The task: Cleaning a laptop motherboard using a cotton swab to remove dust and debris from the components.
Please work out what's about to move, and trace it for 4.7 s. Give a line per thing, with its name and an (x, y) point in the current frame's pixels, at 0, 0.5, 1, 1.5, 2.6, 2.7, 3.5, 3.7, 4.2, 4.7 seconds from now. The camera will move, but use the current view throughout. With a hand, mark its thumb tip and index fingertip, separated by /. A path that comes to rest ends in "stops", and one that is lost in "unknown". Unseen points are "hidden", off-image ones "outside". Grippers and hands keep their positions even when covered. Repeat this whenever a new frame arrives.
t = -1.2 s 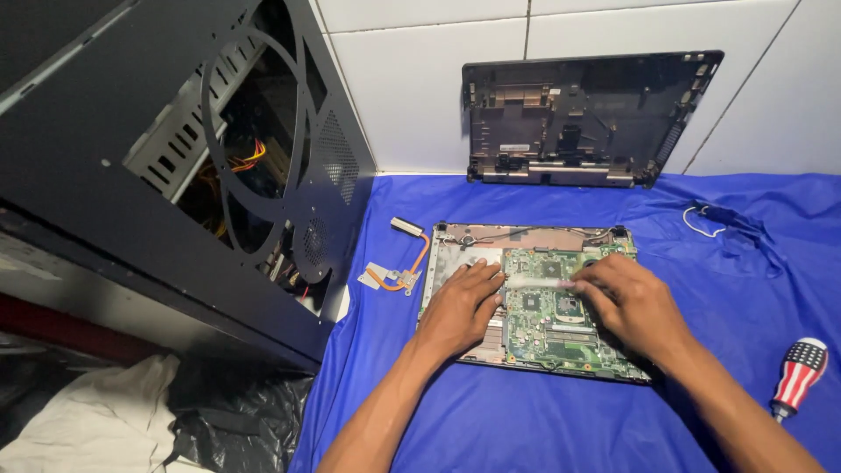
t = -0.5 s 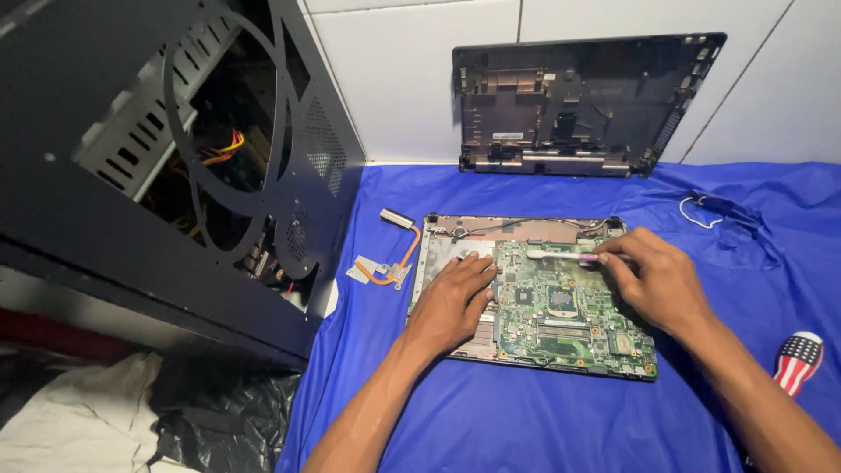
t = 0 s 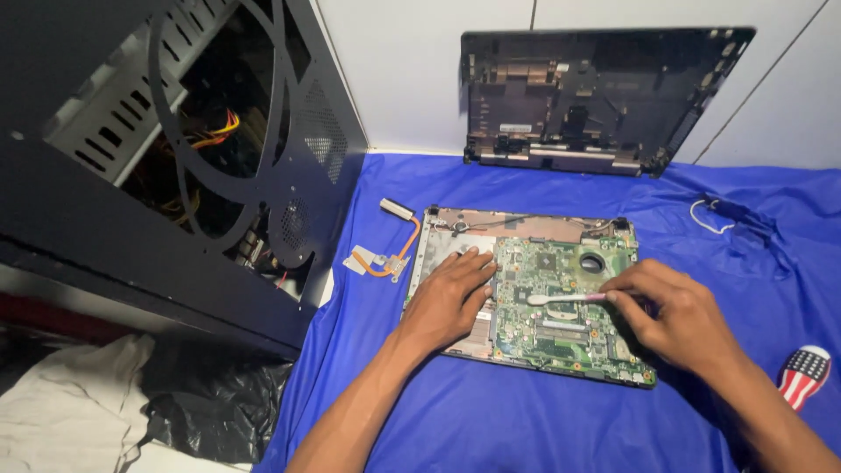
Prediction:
white and pink toothbrush: (582, 298) (572, 311) (601, 310) (610, 321) (617, 309) (611, 280) (656, 325) (658, 326) (652, 321) (659, 367)
right hand: (607, 296)/(600, 296) (596, 310)/(584, 306) (630, 311)/(622, 306) (636, 315)/(627, 314) (646, 308)/(633, 304) (635, 290)/(631, 286) (677, 327)/(682, 324) (680, 329)/(680, 323) (670, 295)/(696, 310) (681, 344)/(713, 358)

